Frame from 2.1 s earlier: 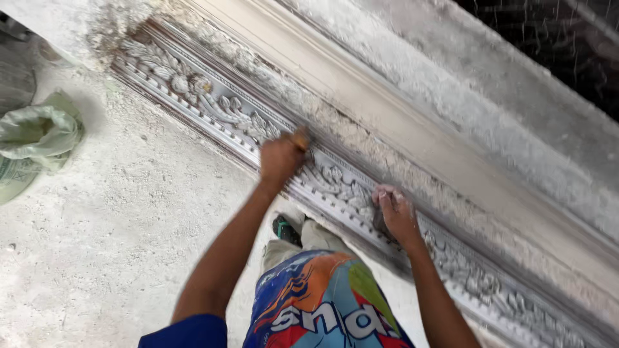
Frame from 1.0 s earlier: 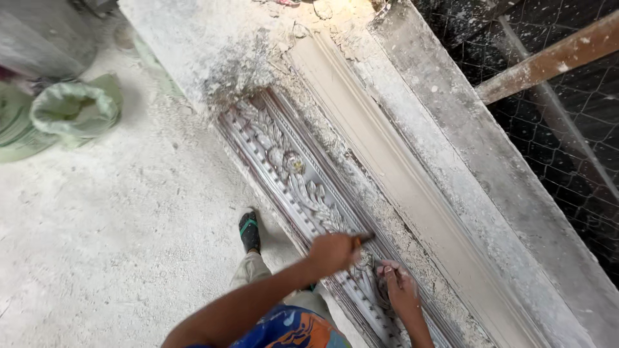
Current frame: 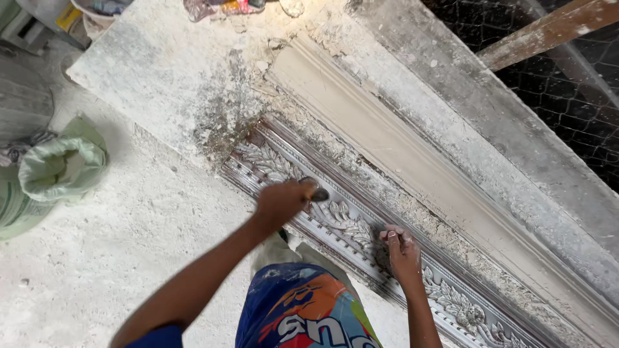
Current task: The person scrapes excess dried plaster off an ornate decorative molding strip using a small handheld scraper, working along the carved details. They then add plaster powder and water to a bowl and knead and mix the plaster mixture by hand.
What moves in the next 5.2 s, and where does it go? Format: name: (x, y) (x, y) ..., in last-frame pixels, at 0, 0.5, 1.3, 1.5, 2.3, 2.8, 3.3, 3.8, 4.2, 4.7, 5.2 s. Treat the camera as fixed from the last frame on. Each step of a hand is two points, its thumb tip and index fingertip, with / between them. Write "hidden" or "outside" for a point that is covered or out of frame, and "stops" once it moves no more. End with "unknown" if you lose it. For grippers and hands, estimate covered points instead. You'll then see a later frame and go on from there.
paintbrush with orange and black handle: (308, 191) (267, 155) (216, 165) (288, 220) outside outside outside outside outside (539, 340) (373, 224)
left hand: (304, 194)/(309, 181) (276, 154)/(281, 159) (229, 164)/(229, 159) (283, 208)/(280, 204) outside outside outside outside outside (498, 301)/(490, 289) (356, 200)/(339, 207)
right hand: (392, 233)/(387, 229) (379, 221)/(375, 216) (399, 236)/(394, 231) (416, 262)/(410, 255) outside outside outside outside outside (509, 342)/(497, 333) (424, 249)/(415, 243)

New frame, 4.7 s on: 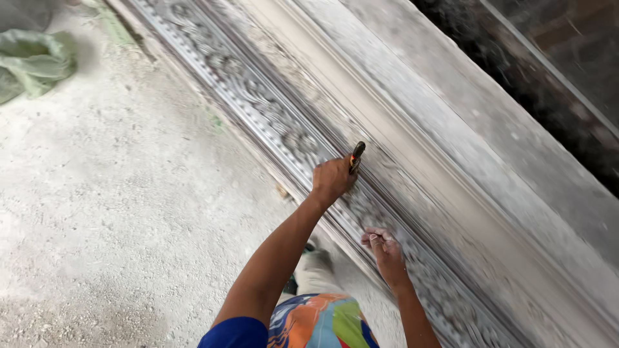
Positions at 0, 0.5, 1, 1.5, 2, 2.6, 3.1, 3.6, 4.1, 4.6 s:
paintbrush with orange and black handle: (354, 162) (195, 15) outside outside outside stops
left hand: (355, 173)/(351, 163) (222, 47)/(212, 61) outside outside outside outside outside outside outside outside
right hand: (373, 235)/(367, 230) (292, 120)/(289, 120) (198, 13)/(200, 19) outside outside outside outside outside outside outside

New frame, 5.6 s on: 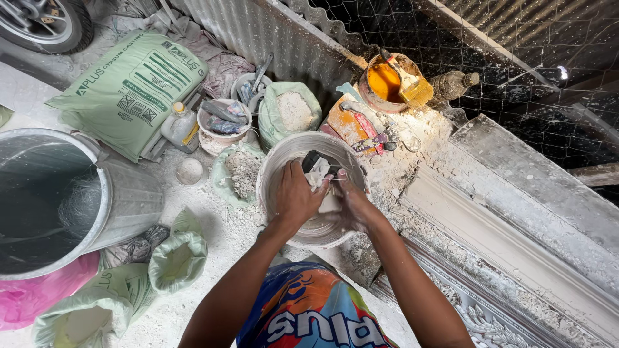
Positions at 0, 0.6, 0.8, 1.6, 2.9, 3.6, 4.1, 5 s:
plaster-coated orange mixing bucket: (313, 189) (313, 189) (313, 189) (313, 189) (346, 248) (337, 199) (323, 180) (313, 191)
small black rectangular scoop container: (320, 169) (328, 177) (327, 175) (330, 170) (370, 123) (363, 120) stops
left hand: (329, 179)/(300, 157) (308, 165)/(286, 145) (321, 183)/(310, 152) (315, 172)/(307, 154) (356, 111)/(366, 118) (291, 178)/(302, 185) (279, 163)/(295, 164) (302, 185)/(295, 159)
right hand: (344, 172)/(335, 175) (330, 199)/(341, 161) (335, 192)/(348, 161) (334, 196)/(351, 161) (387, 275)/(381, 271) (368, 209)/(352, 200) (348, 171)/(330, 169) (335, 174)/(348, 159)

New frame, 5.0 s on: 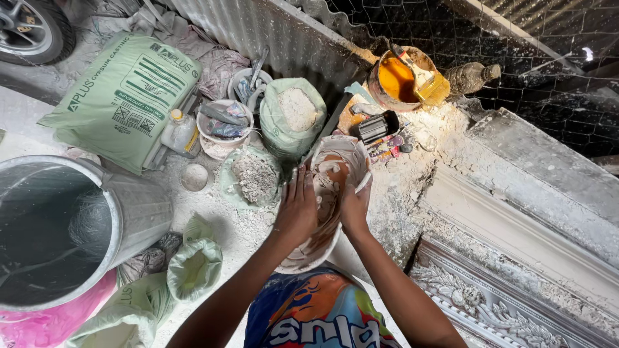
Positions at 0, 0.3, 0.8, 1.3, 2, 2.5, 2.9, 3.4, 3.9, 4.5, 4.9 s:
plaster-coated orange mixing bucket: (326, 201) (317, 202) (328, 201) (343, 206) (333, 204) (335, 203) (335, 203) (331, 197) (321, 196) (319, 218) (315, 205)
small scraper with patterned handle: (386, 147) (386, 147) (386, 147) (386, 147) (386, 147) (442, 178) (319, 200) (313, 197) (360, 213) (324, 194) (359, 219)
left hand: (315, 196)/(305, 170) (268, 188)/(270, 172) (273, 137)/(275, 134) (316, 193)/(328, 163) (295, 182)/(281, 153) (363, 200)/(358, 173) (317, 174)/(311, 157) (321, 193)/(307, 168) (346, 201)/(349, 177) (328, 206)/(324, 193) (327, 200)/(327, 183)
right hand: (348, 182)/(360, 164) (364, 173)/(367, 159) (373, 203)/(384, 182) (400, 183)/(393, 172) (363, 154)/(371, 131) (432, 203)/(440, 197) (344, 216)/(337, 208) (348, 154)/(343, 142) (363, 153)/(352, 155) (355, 164)/(348, 166) (353, 152)/(348, 151)

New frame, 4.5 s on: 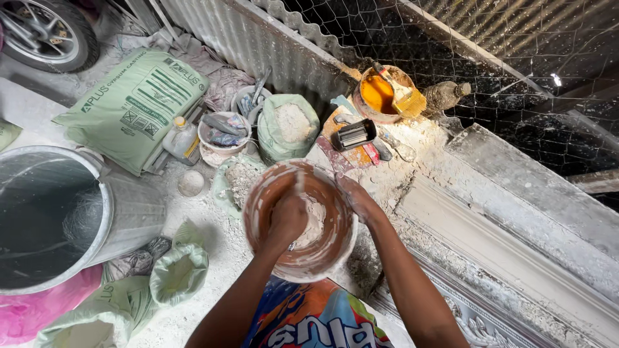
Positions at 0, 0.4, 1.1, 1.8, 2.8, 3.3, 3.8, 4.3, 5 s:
plaster-coated orange mixing bucket: (300, 220) (297, 207) (288, 203) (286, 196) (284, 193) (282, 187) (279, 191) (286, 200) (311, 208)
small scraper with patterned handle: (299, 189) (330, 212) (302, 175) (332, 169) (297, 159) (304, 171) (297, 196) (273, 177) (310, 195)
left hand: (309, 209)/(307, 198) (308, 202)/(310, 187) (306, 192)/(307, 173) (329, 190)/(330, 187) (305, 179)/(301, 188) (304, 188)/(310, 181) (297, 190)/(303, 180) (303, 179)/(304, 169) (312, 209)/(321, 207)
right hand: (337, 170)/(333, 174) (334, 158)/(333, 160) (345, 138)/(313, 151) (366, 165)/(334, 161) (339, 154)/(324, 155) (326, 141)/(313, 141) (320, 161)/(320, 145) (322, 164)/(321, 152) (340, 168)/(332, 158)

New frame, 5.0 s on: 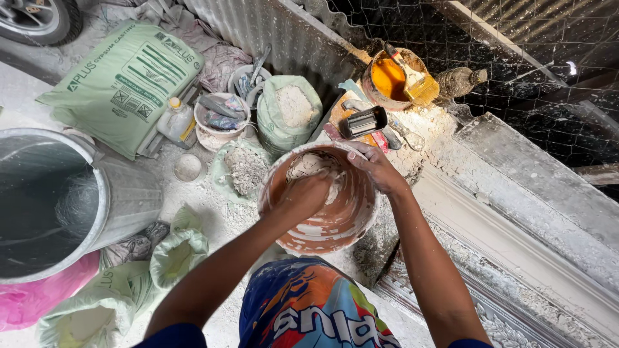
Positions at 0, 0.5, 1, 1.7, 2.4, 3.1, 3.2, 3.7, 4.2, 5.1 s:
plaster-coated orange mixing bucket: (319, 197) (329, 204) (323, 191) (313, 174) (323, 181) (319, 180) (318, 179) (328, 173) (342, 182) (328, 181)
small scraper with patterned handle: (317, 184) (316, 215) (323, 235) (312, 227) (309, 216) (297, 200) (305, 210) (301, 162) (335, 185) (325, 168)
left hand: (319, 198)/(328, 196) (321, 217)/(327, 219) (357, 229)/(353, 224) (333, 217)/(327, 213) (313, 226)/(320, 212) (298, 203)/(306, 196) (305, 210)/(321, 196) (284, 162)/(296, 155) (332, 191)/(339, 181) (315, 177)/(316, 176)
right hand: (350, 157)/(340, 146) (358, 162)/(349, 151) (351, 163)/(344, 148) (349, 140)/(344, 130) (322, 153)/(322, 142) (296, 154)/(296, 137) (295, 155)/(298, 139) (325, 136)/(324, 123) (374, 140)/(367, 131) (344, 136)/(337, 129)

